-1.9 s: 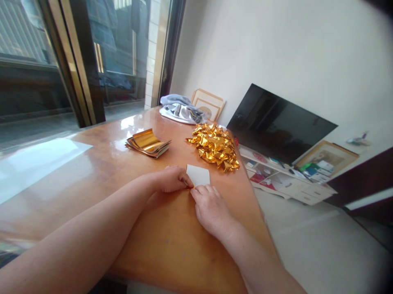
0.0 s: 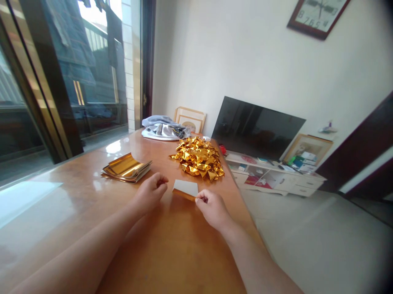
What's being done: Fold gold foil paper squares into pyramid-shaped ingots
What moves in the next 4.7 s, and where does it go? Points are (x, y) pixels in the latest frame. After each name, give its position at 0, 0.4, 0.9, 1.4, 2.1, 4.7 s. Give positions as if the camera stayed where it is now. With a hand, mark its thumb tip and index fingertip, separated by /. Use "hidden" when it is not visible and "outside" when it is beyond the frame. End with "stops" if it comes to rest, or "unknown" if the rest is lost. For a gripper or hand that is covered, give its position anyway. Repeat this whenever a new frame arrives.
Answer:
gold foil paper square with white back: (185, 189) (183, 191) (182, 180) (183, 194) stops
left hand: (168, 186)/(169, 185) (183, 194)/(183, 193) (175, 193)/(176, 194) (179, 213)/(182, 218) (171, 207)/(171, 209) (176, 215)/(181, 222)
right hand: (198, 201)/(198, 204) (188, 203)/(189, 206) (199, 196)/(197, 190) (192, 216)/(190, 216) (192, 207)/(193, 209) (199, 210)/(192, 208)

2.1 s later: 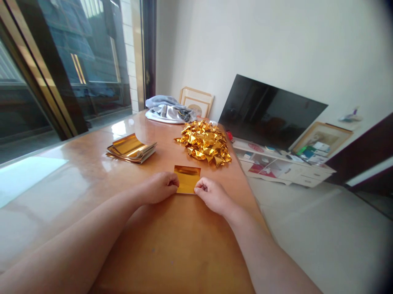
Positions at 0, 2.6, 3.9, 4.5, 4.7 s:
left hand: (176, 189)/(176, 191) (180, 197)/(185, 203) (174, 191)/(178, 193) (171, 191)/(177, 192) (170, 190)/(178, 192)
right hand: (197, 190)/(197, 192) (204, 193)/(196, 191) (177, 212)/(183, 201) (173, 212)/(177, 199) (170, 214)/(175, 197)

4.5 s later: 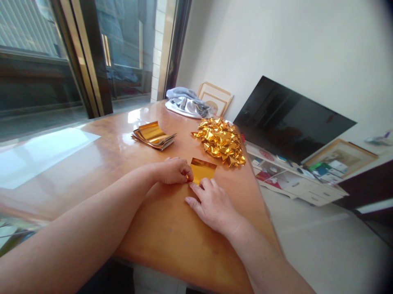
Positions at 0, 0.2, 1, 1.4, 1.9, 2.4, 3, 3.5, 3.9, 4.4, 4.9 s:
left hand: (186, 180)/(191, 182) (185, 179)/(192, 182) (185, 180)/(190, 183) (184, 178)/(189, 182) (184, 177)/(190, 182) (191, 185)/(192, 181) (203, 179)/(201, 181) (198, 173)/(196, 177) (199, 172)/(197, 176) (201, 168)/(189, 176) (200, 170)/(196, 174)
right hand: (188, 199)/(191, 188) (186, 201)/(189, 187) (198, 202)/(201, 193) (209, 200)/(212, 198) (220, 190)/(218, 190) (212, 185)/(211, 188) (207, 182)/(205, 182) (220, 180)/(218, 182) (213, 180)/(212, 185) (216, 177)/(215, 182) (202, 181)/(202, 183)

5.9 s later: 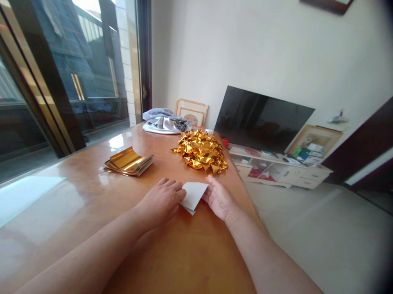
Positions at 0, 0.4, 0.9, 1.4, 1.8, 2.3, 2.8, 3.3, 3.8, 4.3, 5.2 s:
left hand: (176, 202)/(179, 204) (179, 207)/(180, 208) (181, 210)/(181, 214) (177, 201)/(173, 205) (177, 201)/(173, 204) (178, 202)/(174, 204) (178, 202)/(173, 204) (176, 202)/(174, 202) (183, 211)/(188, 214) (185, 212)/(189, 215) (189, 214)/(192, 215)
right hand: (209, 177)/(203, 179) (197, 196)/(198, 194) (198, 212)/(197, 215) (198, 205)/(202, 210) (199, 205)/(202, 208) (199, 205)/(201, 207) (199, 205)/(202, 207) (199, 206)/(202, 207) (199, 206)/(202, 207) (202, 206)/(206, 210) (193, 218)/(196, 215)

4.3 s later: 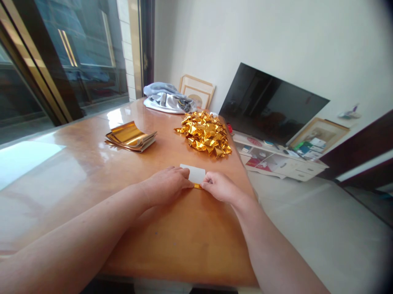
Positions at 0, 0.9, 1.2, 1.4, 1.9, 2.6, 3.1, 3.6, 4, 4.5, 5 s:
left hand: (187, 189)/(191, 193) (191, 191)/(194, 193) (192, 191)/(194, 191) (192, 190)/(194, 192) (179, 184)/(182, 191) (173, 181)/(178, 185) (178, 179)/(184, 178) (178, 182)/(184, 185) (181, 184)/(184, 187) stops
right hand: (203, 186)/(207, 189) (195, 195)/(197, 193) (194, 204)/(203, 191) (200, 198)/(208, 195) (199, 197)/(192, 191) (189, 198)/(184, 188) (187, 199)/(182, 187) (203, 194)/(201, 193) (212, 181)/(211, 190) (194, 173)/(198, 165) (192, 175)/(195, 170)

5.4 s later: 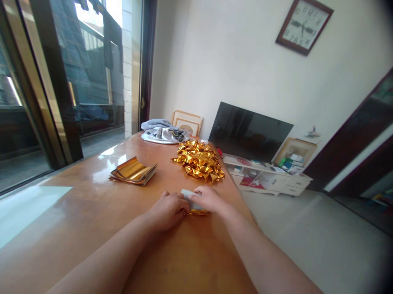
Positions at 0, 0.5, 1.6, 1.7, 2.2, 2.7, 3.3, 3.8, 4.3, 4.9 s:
gold foil paper square with white back: (193, 203) (198, 201) (196, 216) (195, 217) (193, 220) (197, 220) (197, 218) (197, 208) (199, 209) (194, 210)
left hand: (183, 211)/(187, 217) (184, 198)/(185, 200) (181, 211)/(186, 218) (179, 213)/(185, 219) (179, 212)/(187, 217) (191, 238)/(189, 217) (191, 237)/(188, 217) (197, 214)/(188, 219) (194, 206)/(185, 213) (184, 208)/(186, 204)
right hand: (191, 199)/(194, 200) (203, 197)/(202, 193) (206, 206)/(201, 200) (205, 208)/(200, 205) (205, 213)/(199, 211) (206, 234)/(201, 211) (207, 229)/(205, 220) (208, 215)/(207, 218) (206, 211)/(207, 198) (198, 230)/(197, 218)

